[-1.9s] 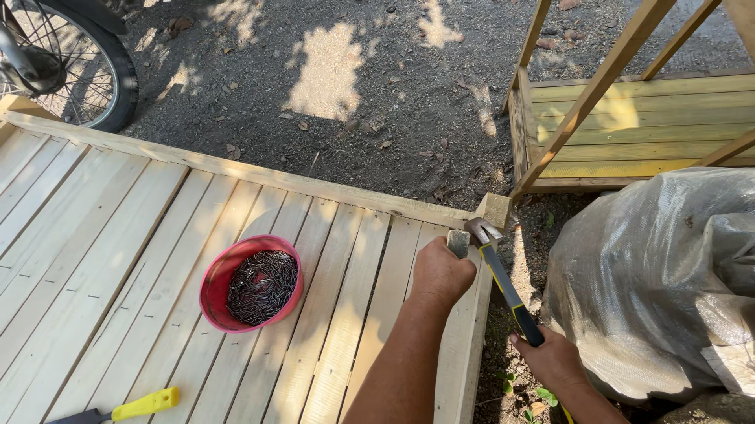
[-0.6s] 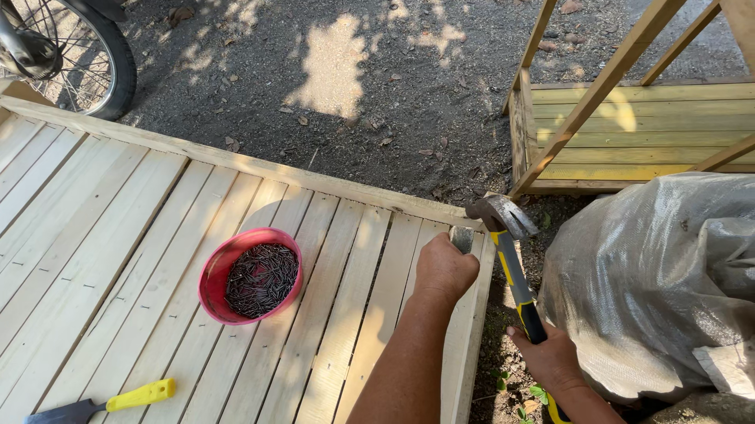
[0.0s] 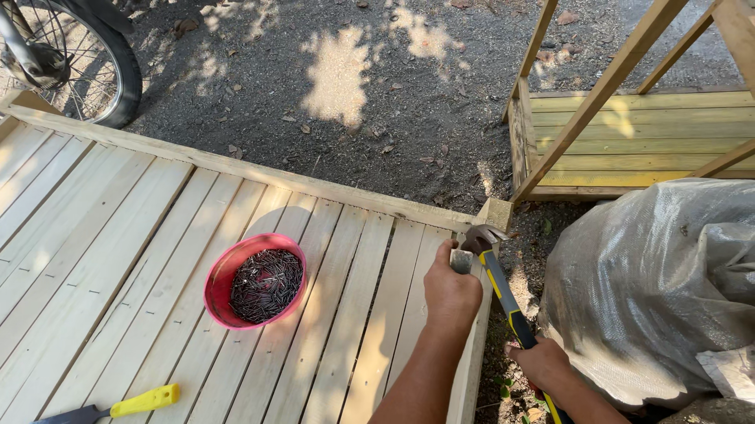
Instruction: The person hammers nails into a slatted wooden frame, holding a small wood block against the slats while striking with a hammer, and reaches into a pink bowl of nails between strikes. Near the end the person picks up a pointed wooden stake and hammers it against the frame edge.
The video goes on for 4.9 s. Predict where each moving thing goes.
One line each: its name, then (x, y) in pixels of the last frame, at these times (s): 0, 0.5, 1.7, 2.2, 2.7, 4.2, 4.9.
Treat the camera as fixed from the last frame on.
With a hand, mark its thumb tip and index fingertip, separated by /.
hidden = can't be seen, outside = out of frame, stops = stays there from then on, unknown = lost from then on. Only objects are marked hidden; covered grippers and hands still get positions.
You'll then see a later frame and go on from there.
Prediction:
claw hammer with yellow and black handle: (507, 300) (509, 306) (473, 291) (476, 300) (471, 296) (499, 312) (492, 323)
pointed wooden wedge block: (461, 260) (420, 247) (407, 250) (406, 246) (406, 249) (411, 258) (408, 258)
left hand: (472, 285)/(456, 251) (422, 273)/(422, 233) (407, 268)/(403, 235) (410, 266)/(410, 255) (409, 270)/(409, 258) (413, 277)/(414, 263) (409, 278)/(409, 258)
right hand: (507, 349)/(523, 358) (508, 356)/(528, 364) (466, 332)/(485, 343) (463, 342)/(484, 356) (457, 335)/(476, 345) (490, 358)/(506, 365) (495, 372)/(511, 384)

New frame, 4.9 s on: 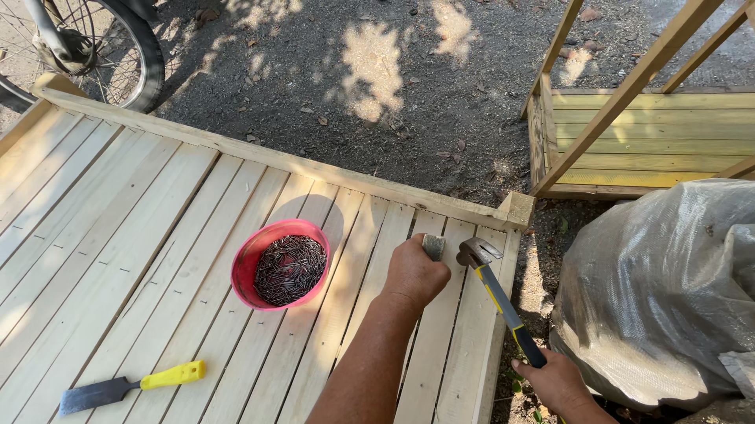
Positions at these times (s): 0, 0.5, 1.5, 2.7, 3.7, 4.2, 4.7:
claw hammer with yellow and black handle: (511, 316) (512, 273) (520, 274) (507, 277) (494, 349) (502, 374) (510, 401)
pointed wooden wedge block: (433, 246) (433, 245) (431, 243) (427, 237) (424, 280) (412, 271) (415, 269)
left hand: (434, 266)/(434, 246) (434, 267)/(434, 247) (433, 264)/(433, 243) (429, 258)/(431, 245) (418, 313)/(420, 272) (406, 309)/(409, 269) (412, 311)/(412, 272)
right hand: (513, 364)/(528, 377) (510, 307)/(523, 317) (509, 308)/(526, 321) (503, 311)/(519, 324) (505, 409)/(523, 418) unknown

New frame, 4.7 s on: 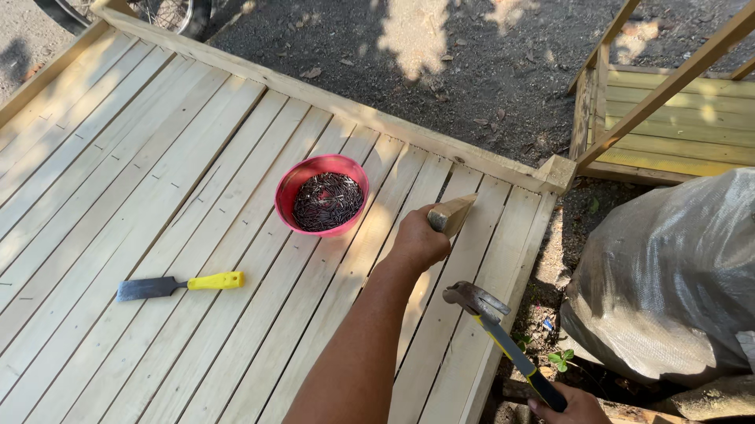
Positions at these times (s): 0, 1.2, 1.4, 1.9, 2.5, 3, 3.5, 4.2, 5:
claw hammer with yellow and black handle: (517, 356) (529, 381) (511, 385) (516, 378) (506, 325) (505, 255) (506, 233) (522, 233) (525, 205)
pointed wooden wedge block: (449, 214) (399, 306) (398, 305) (380, 302) (398, 251) (415, 223) stops
left hand: (442, 251)/(446, 218) (405, 329)/(389, 301) (403, 326)/(388, 299) (380, 322)/(365, 295) (404, 272)/(386, 244) (408, 246)/(404, 212) (405, 248)/(405, 219) (405, 243)/(408, 216) (404, 251)/(407, 221)
right hand: (525, 399)/(534, 396) (533, 419)/(543, 411) (517, 419)/(530, 421) (524, 412)/(535, 413) (508, 362)/(523, 373) (486, 273)/(497, 287) (488, 253)/(504, 269) (514, 251)/(529, 260) (513, 232)/(529, 239)

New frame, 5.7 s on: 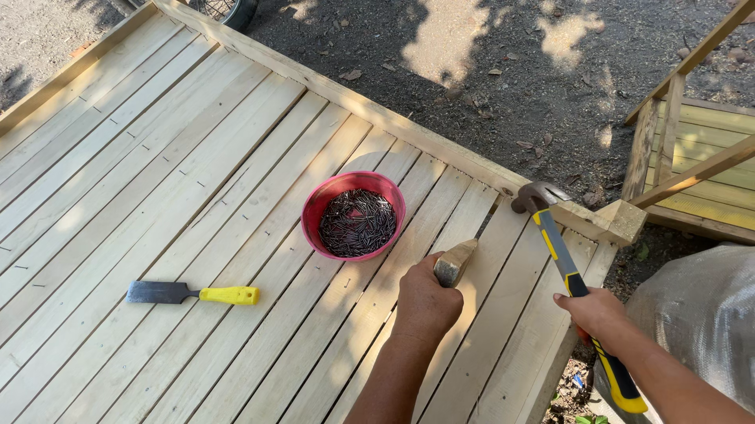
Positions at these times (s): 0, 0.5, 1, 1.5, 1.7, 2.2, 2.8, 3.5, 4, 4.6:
claw hammer with yellow and black handle: (572, 278) (567, 277) (560, 278) (529, 362) (520, 381) (519, 411) (515, 403) (514, 391) (503, 393) (493, 392)
pointed wooden wedge block: (454, 263) (454, 264) (451, 264) (414, 303) (400, 324) (408, 315) (406, 304) (384, 285) (381, 273) (405, 251)
left hand: (445, 296)/(447, 258) (444, 297)/(448, 261) (444, 296)/(446, 259) (395, 344)/(404, 308) (391, 370)/(388, 329) (402, 355)/(401, 327) (402, 340)/(403, 302) (393, 303)/(384, 275) (389, 287)/(377, 260) (415, 269)/(395, 239)
right hand: (553, 300)/(575, 319) (546, 295)/(566, 311) (540, 301)/(563, 317) (523, 399)/(543, 417) (515, 422)/outside outside outside outside outside outside

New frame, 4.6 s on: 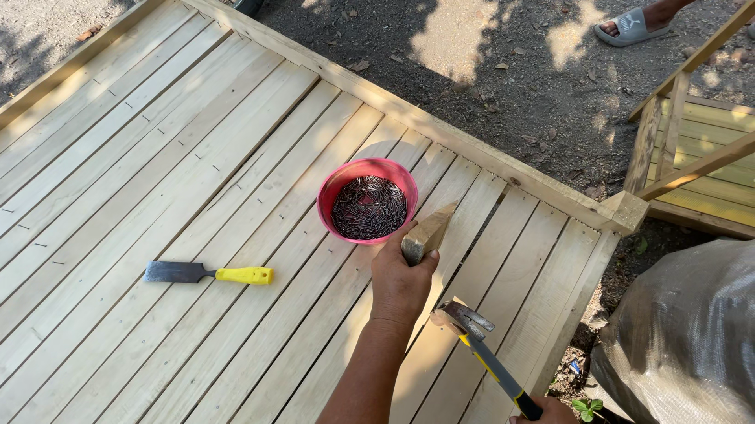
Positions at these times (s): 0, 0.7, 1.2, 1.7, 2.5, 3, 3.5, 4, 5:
claw hammer with yellow and black handle: (500, 376) (496, 378) (503, 274) (505, 278) (508, 275) (512, 299) (514, 331) (498, 300) (544, 286)
pointed wooden wedge block: (426, 236) (420, 233) (431, 223) (432, 227) (428, 232) (430, 225) (446, 186) (443, 191) (451, 192)
left hand: (436, 253)/(416, 224) (426, 252)/(411, 223) (428, 245)/(426, 223) (429, 248)/(429, 226) (417, 258)/(427, 223) (425, 244)/(436, 221) (453, 189)/(439, 199) (453, 190)/(438, 197) (443, 210)/(443, 185)
right hand: (501, 413)/(513, 414) (499, 414)/(504, 407) (477, 287)/(496, 306) (481, 293)/(502, 307) (490, 296)/(507, 309) (500, 329)/(512, 340) (523, 347)/(533, 342) (511, 313)/(513, 303) (526, 313)/(534, 321)

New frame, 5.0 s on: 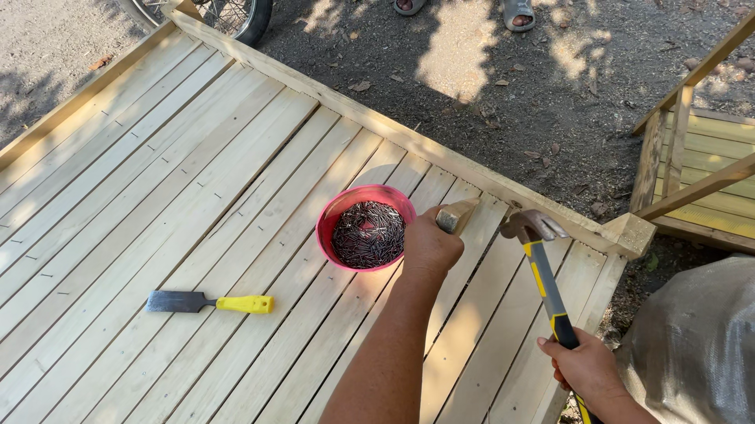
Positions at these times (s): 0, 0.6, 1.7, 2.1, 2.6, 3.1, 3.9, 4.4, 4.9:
claw hammer with yellow and black handle: (556, 309) (554, 253) (534, 264) (570, 237) (567, 248) (548, 259) (550, 274) (532, 310) (532, 306)
pointed wooden wedge block: (457, 216) (457, 215) (451, 223) (451, 223) (451, 225) (451, 226) (449, 223) (438, 229) (443, 231)
left hand: (449, 234)/(449, 208) (450, 235)/(452, 217) (446, 241)/(450, 221) (444, 241)/(447, 222) (443, 244)/(448, 223) (442, 244)/(446, 222) (445, 241)/(447, 226) stops
right hand: (538, 338)/(546, 345) (529, 272)/(544, 279) (519, 294)/(536, 293) (551, 266)/(569, 266) (546, 271)/(563, 277) (532, 282)/(548, 288) (530, 296)/(547, 303) (528, 337)/(548, 347) (525, 337)/(546, 343)

